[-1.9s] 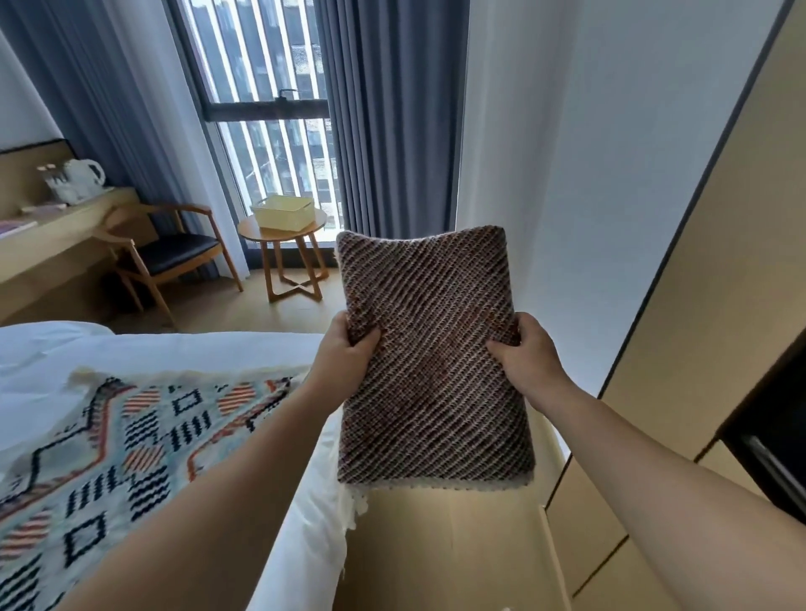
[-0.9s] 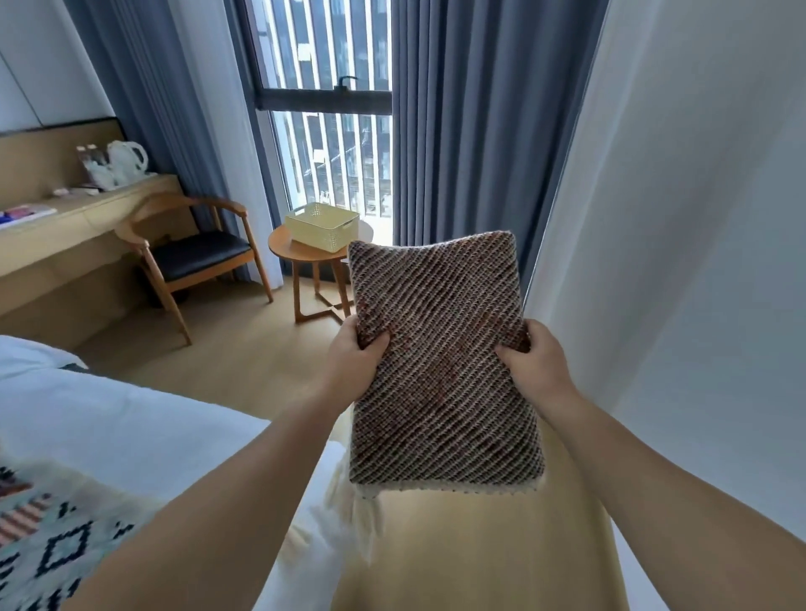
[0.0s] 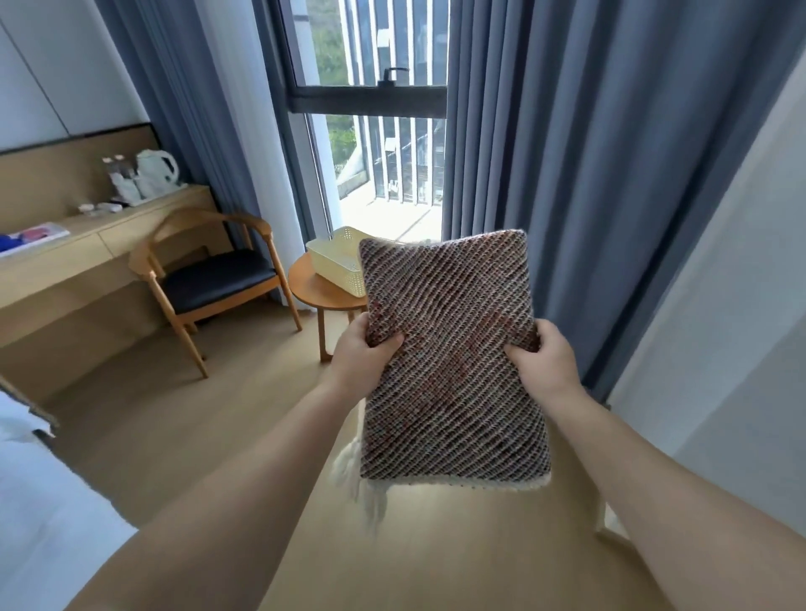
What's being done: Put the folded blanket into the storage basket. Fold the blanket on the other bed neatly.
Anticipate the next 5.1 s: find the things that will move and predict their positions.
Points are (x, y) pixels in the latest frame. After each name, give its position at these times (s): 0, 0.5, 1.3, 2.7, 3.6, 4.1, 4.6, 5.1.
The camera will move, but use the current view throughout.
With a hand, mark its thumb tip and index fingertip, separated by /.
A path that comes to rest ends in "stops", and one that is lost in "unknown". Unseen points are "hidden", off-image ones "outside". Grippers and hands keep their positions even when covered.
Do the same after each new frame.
knitted patterned blanket with tassels: (451, 360) (459, 273) (391, 185) (353, 250) (356, 273) (352, 269) (359, 273) (359, 273)
left hand: (405, 331)/(396, 312) (425, 250)/(408, 242) (366, 169)/(356, 164) (333, 247)/(325, 250) (339, 260)/(325, 259) (354, 266)/(339, 265) (323, 218)/(313, 220) (296, 212)/(279, 216)
right hand: (506, 338)/(510, 324) (495, 248)/(495, 238) (413, 168)/(413, 161) (360, 228)/(357, 228) (347, 253)/(348, 247) (363, 265)/(362, 258) (336, 217)/(334, 217) (298, 190)/(283, 188)

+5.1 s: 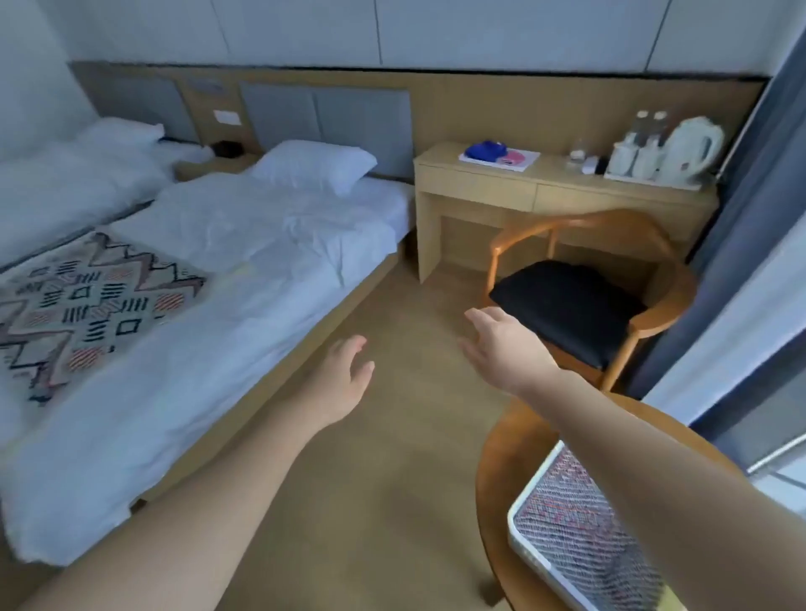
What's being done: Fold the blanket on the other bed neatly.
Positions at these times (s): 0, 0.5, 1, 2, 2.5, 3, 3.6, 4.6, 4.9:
knitted patterned blanket with tassels: (86, 302) (86, 302) (86, 302) (86, 302) (86, 302) (86, 302) (86, 302) (86, 302) (127, 303)
left hand: (374, 360)/(369, 336) outside outside outside outside outside (1, 289)/(19, 277) (156, 297)/(166, 284) (162, 300)/(171, 288)
right hand: (465, 338)/(475, 310) (132, 399)/(150, 358) outside outside outside outside (28, 306)/(56, 298) (181, 291)/(203, 285) (213, 287)/(222, 281)

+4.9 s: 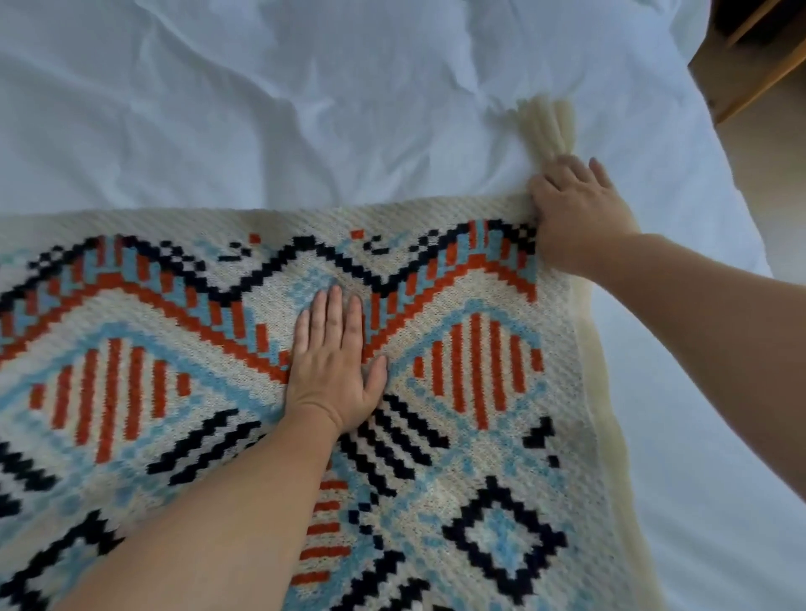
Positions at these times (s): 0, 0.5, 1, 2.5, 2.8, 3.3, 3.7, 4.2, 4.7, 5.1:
knitted patterned blanket with tassels: (252, 422) (215, 456) (231, 538) outside outside (226, 578) (226, 578) (226, 578) (226, 578) outside
left hand: (380, 348)/(345, 294) (379, 328)/(335, 266) (312, 347)/(323, 331) outside outside unknown
right hand: (548, 221)/(535, 190) (614, 270)/(591, 280) (758, 418)/(698, 405) outside outside unknown

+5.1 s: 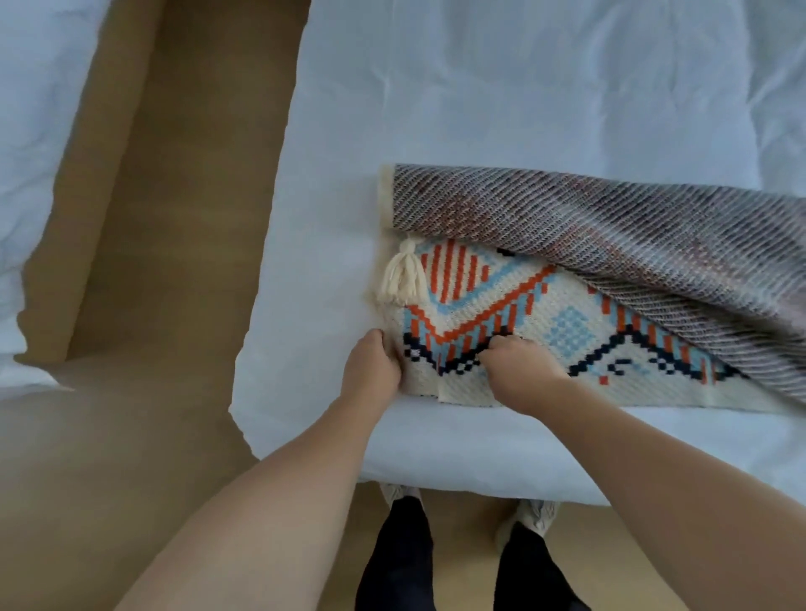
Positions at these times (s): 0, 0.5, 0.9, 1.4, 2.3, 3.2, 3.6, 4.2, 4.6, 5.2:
knitted patterned blanket with tassels: (604, 283) (581, 276) (592, 274) (600, 275) (587, 282) (609, 295) (624, 306) (624, 306) (624, 306) (727, 319)
left hand: (387, 351)/(389, 353) (345, 349)/(322, 324) (409, 266)/(405, 218) (390, 255)/(367, 285) (359, 375)/(367, 365) (551, 397)/(559, 342) (597, 394)/(593, 352) (759, 324)/(730, 276) outside outside
right hand: (497, 364)/(487, 364) (498, 294)/(484, 287) (512, 239)/(507, 201) (467, 256)/(487, 206) (436, 356)/(428, 319) (650, 384)/(647, 340) (685, 409)/(678, 364) (788, 298)/(802, 259) outside outside

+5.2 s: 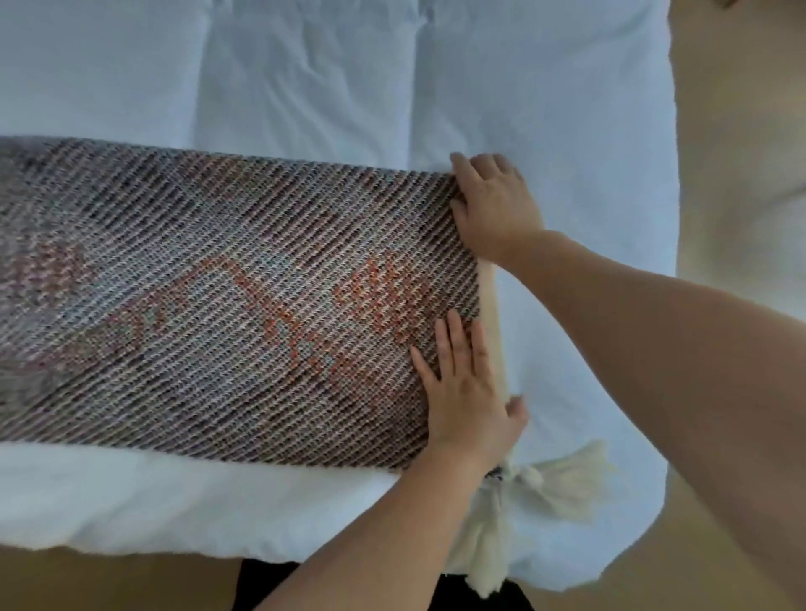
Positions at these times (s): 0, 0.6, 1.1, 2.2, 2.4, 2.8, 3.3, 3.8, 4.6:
knitted patterned blanket with tassels: (227, 309) (44, 298) outside outside outside outside outside outside outside
left hand: (512, 393)/(471, 316) (355, 450)/(337, 392) outside outside outside outside outside outside outside
right hand: (458, 193)/(458, 156) (429, 93)/(421, 96) unknown

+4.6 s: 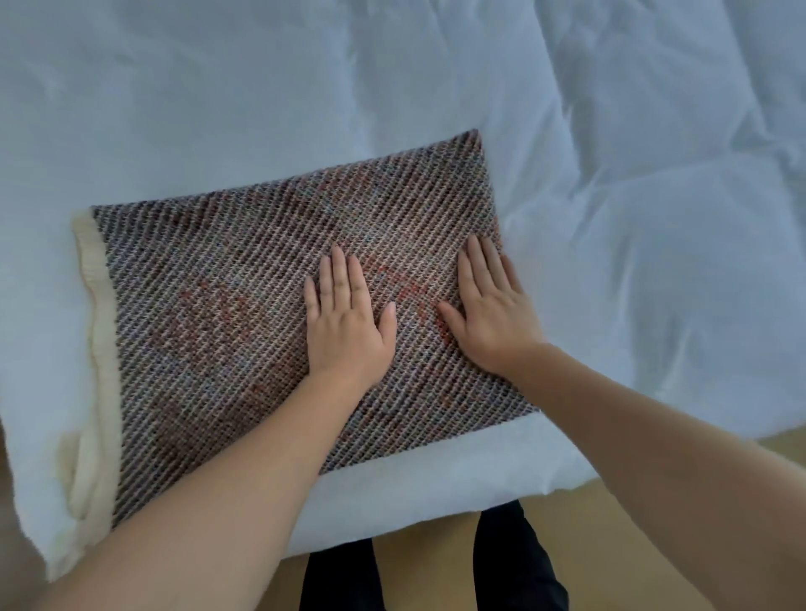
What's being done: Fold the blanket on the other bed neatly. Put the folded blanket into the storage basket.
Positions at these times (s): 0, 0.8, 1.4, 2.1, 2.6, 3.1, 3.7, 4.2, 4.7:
knitted patterned blanket with tassels: (309, 321) (331, 323) (199, 379) (178, 370) (196, 357) (208, 350) (203, 355) (200, 361) hidden
left hand: (387, 298)/(343, 252) (429, 379)/(402, 333) (263, 441)/(212, 393) (69, 457)/(80, 437) (93, 321)/(68, 292) (113, 253)/(65, 229) (134, 366)/(86, 356) (93, 332)/(95, 319) unknown
right hand: (439, 296)/(465, 246) (471, 206)/(474, 204) (155, 238)/(176, 230) (65, 283)/(105, 256) (109, 277)/(123, 214) (218, 286)/(258, 232) (250, 427)/(289, 357) (246, 326)/(269, 310) unknown

